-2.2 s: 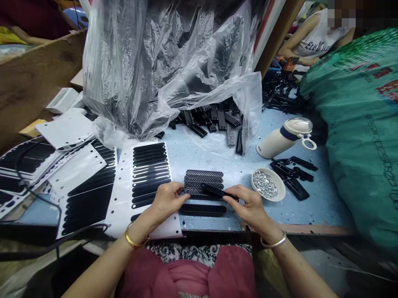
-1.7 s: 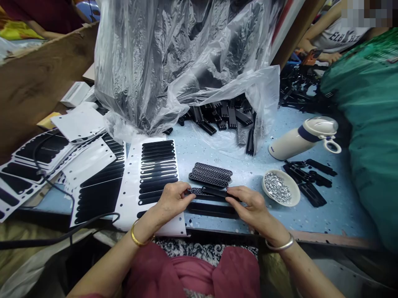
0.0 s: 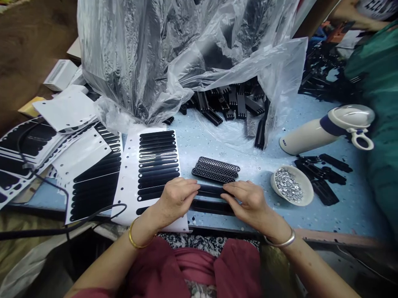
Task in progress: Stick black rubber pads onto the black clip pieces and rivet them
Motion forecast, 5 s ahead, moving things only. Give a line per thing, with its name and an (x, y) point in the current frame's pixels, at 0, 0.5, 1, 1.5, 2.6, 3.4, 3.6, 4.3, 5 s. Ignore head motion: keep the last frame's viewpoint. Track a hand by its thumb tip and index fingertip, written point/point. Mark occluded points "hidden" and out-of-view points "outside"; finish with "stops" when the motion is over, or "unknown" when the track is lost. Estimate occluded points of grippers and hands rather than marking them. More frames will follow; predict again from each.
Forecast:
black rubber pad: (142, 211) (142, 211) (142, 211) (142, 211) (142, 211) (130, 228) (126, 227) (219, 190) (217, 182)
white backing sheet of black pads: (154, 178) (154, 178) (154, 178) (154, 178) (155, 181) (150, 194) (151, 189) (148, 176) (148, 176)
left hand: (196, 190)/(203, 190) (197, 190)/(203, 192) (197, 190)/(205, 193) (199, 190)/(204, 192) (119, 231)/(123, 234) unknown
right hand: (225, 193)/(220, 191) (224, 193)/(221, 189) (225, 195)/(220, 190) (227, 195)/(222, 189) (153, 229)/(143, 222) (135, 236)/(135, 242) (128, 228)/(134, 237) (232, 196)/(230, 192) (235, 186)/(231, 182)

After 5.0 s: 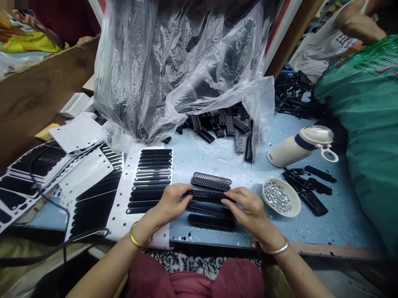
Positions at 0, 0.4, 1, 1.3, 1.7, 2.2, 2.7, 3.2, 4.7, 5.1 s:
black rubber pad: (210, 195) (203, 197) (198, 195) (197, 195) (198, 196) (198, 196) (200, 197) (200, 197) (211, 198) (211, 197)
black textured clip piece: (206, 195) (202, 199) (199, 198) (199, 198) (199, 198) (199, 198) (201, 199) (201, 199) (211, 199) (211, 198)
right hand: (226, 199)/(222, 195) (213, 199)/(209, 197) (204, 197)/(202, 196) (203, 196)/(202, 196) (203, 196)/(203, 197) (203, 197)/(203, 197) (211, 199)/(206, 195) (211, 199)/(206, 196) (237, 197)/(232, 195) (231, 201)/(228, 194)

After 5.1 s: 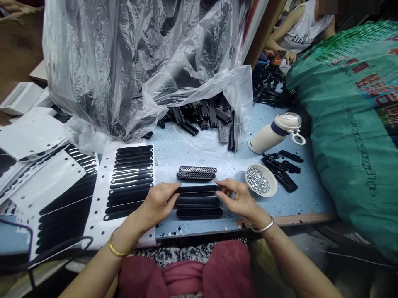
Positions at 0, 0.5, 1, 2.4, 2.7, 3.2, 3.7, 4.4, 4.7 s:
black rubber pad: (121, 215) (121, 215) (121, 215) (121, 215) (121, 215) (121, 215) (121, 215) (108, 237) (175, 170)
white backing sheet of black pads: (126, 192) (126, 192) (126, 192) (126, 192) (126, 192) (126, 192) (125, 226) (129, 230) (130, 199)
left hand: (177, 192)/(184, 186) (181, 193)/(185, 189) (181, 193)/(185, 189) (181, 193)/(186, 190) (181, 193)/(185, 189) (96, 220)/(103, 217) (101, 276)/(104, 269) (102, 264)/(108, 252) (105, 234)/(99, 223)
right hand: (218, 191)/(214, 185) (216, 190)/(211, 187) (215, 187)/(219, 193) (215, 185)/(218, 187) (216, 182)/(218, 189) (146, 232)/(131, 231) (131, 266)/(125, 265) (111, 231)/(110, 229) (167, 184)/(170, 178)

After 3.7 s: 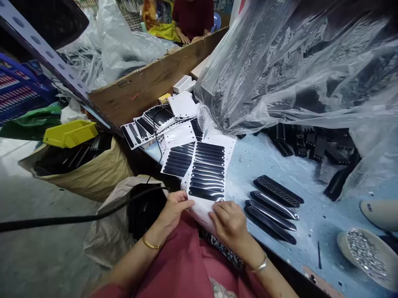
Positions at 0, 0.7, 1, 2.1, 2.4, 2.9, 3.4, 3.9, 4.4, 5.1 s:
black rubber pad: (205, 197) (206, 184) (288, 172) (307, 204) (295, 210) (284, 198) (277, 193) stops
black textured clip piece: (277, 194) (277, 194) (277, 194) (277, 194) (277, 194) (271, 197) stops
white backing sheet of black pads: (206, 185) (210, 190) (212, 170) (216, 164) stops
left hand: (195, 202)/(195, 200) (202, 196)/(203, 193) (200, 181)/(198, 172) (266, 184)/(266, 184) (261, 187)/(261, 190) (261, 186)/(268, 184) (262, 185)/(267, 184) (262, 185)/(267, 184) (263, 185)/(269, 184) (263, 185)/(266, 187)
right hand: (214, 212)/(211, 208) (215, 182)/(212, 180) (286, 178)/(284, 176) (321, 212)/(315, 210) (310, 216)/(305, 214) (310, 210)/(304, 206) (298, 203)/(292, 200) (294, 202)/(288, 200) stops

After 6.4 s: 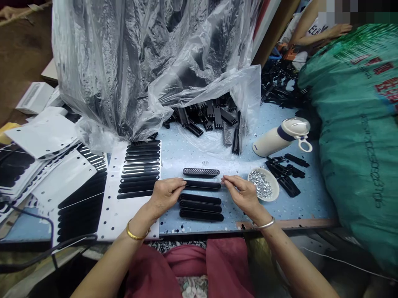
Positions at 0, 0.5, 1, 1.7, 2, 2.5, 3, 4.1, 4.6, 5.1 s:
black rubber pad: (137, 190) (137, 190) (137, 190) (137, 190) (137, 190) (137, 190) (137, 190) (141, 230) (177, 181) (167, 216)
white backing sheet of black pads: (135, 188) (135, 188) (135, 188) (135, 188) (135, 188) (135, 188) (139, 194) (148, 209) (146, 197) (139, 193)
left hand: (183, 185)/(188, 185) (183, 187)/(188, 182) (188, 187)/(190, 185) (189, 188)/(190, 186) (189, 188)/(190, 186) (188, 190)/(190, 179) (83, 228)/(89, 227) (121, 256)/(125, 252) (114, 230)/(116, 218) (152, 225)/(154, 222)
right hand: (225, 181)/(220, 178) (219, 184)/(217, 181) (212, 184)/(215, 185) (218, 175)/(215, 182) (202, 184)/(211, 185) (220, 176)/(222, 186) (116, 233)/(118, 218) (130, 245)/(124, 243) (157, 190)/(158, 185) (161, 228)/(153, 226)

